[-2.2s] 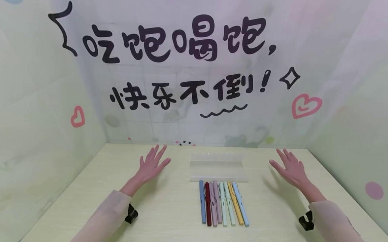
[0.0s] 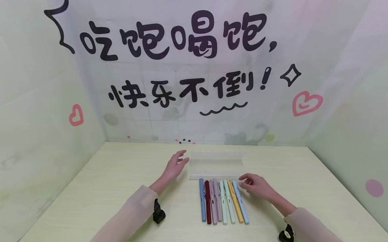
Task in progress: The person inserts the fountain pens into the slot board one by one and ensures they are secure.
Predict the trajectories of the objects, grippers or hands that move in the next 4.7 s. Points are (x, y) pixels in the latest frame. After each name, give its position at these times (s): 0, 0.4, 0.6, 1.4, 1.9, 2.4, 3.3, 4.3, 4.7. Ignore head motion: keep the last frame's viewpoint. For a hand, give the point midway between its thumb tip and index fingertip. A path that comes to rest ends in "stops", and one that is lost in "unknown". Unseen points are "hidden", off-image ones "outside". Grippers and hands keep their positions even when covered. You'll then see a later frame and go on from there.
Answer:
light blue fountain pen: (241, 202) (241, 202) (241, 202) (241, 203) (248, 204) (250, 200) (249, 176) (246, 156) (243, 156)
right hand: (233, 182) (231, 183) (230, 183) (228, 185) (229, 186) (232, 181) (238, 156) (240, 139) (237, 140)

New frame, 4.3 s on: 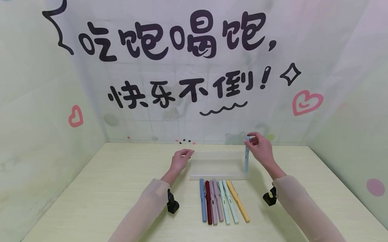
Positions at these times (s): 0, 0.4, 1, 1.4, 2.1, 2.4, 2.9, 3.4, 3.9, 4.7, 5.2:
right hand: (240, 138) (238, 140) (236, 143) (236, 143) (236, 142) (236, 143) (239, 142) (241, 148) (230, 170) (227, 185) (227, 187)

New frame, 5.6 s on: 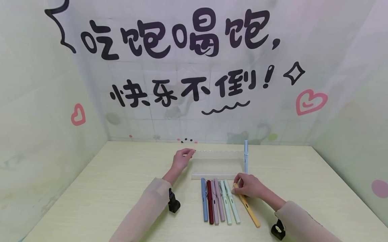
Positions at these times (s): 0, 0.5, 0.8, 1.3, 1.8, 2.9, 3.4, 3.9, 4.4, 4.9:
yellow fountain pen: (246, 205) (247, 201) (246, 197) (244, 189) (244, 177) (243, 155) (242, 156) stops
right hand: (229, 187) (230, 182) (230, 176) (232, 168) (233, 156) (237, 136) (235, 139) (235, 142) stops

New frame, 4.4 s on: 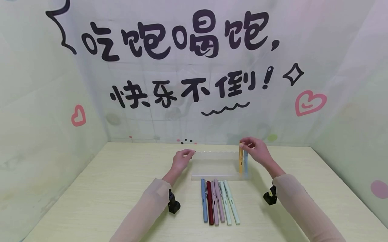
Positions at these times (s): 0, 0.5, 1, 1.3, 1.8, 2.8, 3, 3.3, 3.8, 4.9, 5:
pale green fountain pen: (232, 202) (232, 202) (232, 202) (232, 202) (232, 202) (232, 202) (232, 202) (232, 202) (232, 203) (241, 203) (241, 203)
right hand: (235, 143) (233, 143) (233, 143) (233, 142) (234, 142) (229, 164) (226, 172) (224, 180) (220, 184) stops

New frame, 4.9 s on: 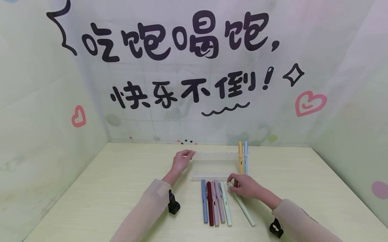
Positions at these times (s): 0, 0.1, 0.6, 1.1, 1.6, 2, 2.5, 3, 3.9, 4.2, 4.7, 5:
pale green fountain pen: (241, 204) (241, 204) (239, 199) (238, 192) (240, 183) (241, 177) (241, 164) (238, 157) (237, 159) stops
right hand: (223, 186) (223, 185) (224, 179) (226, 171) (228, 162) (230, 155) (233, 143) (234, 138) (230, 144) stops

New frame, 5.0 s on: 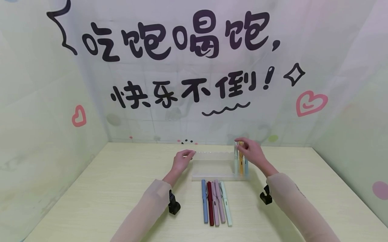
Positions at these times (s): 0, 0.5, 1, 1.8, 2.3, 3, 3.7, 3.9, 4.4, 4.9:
right hand: (230, 143) (228, 143) (229, 143) (229, 151) (223, 170) (215, 184) stops

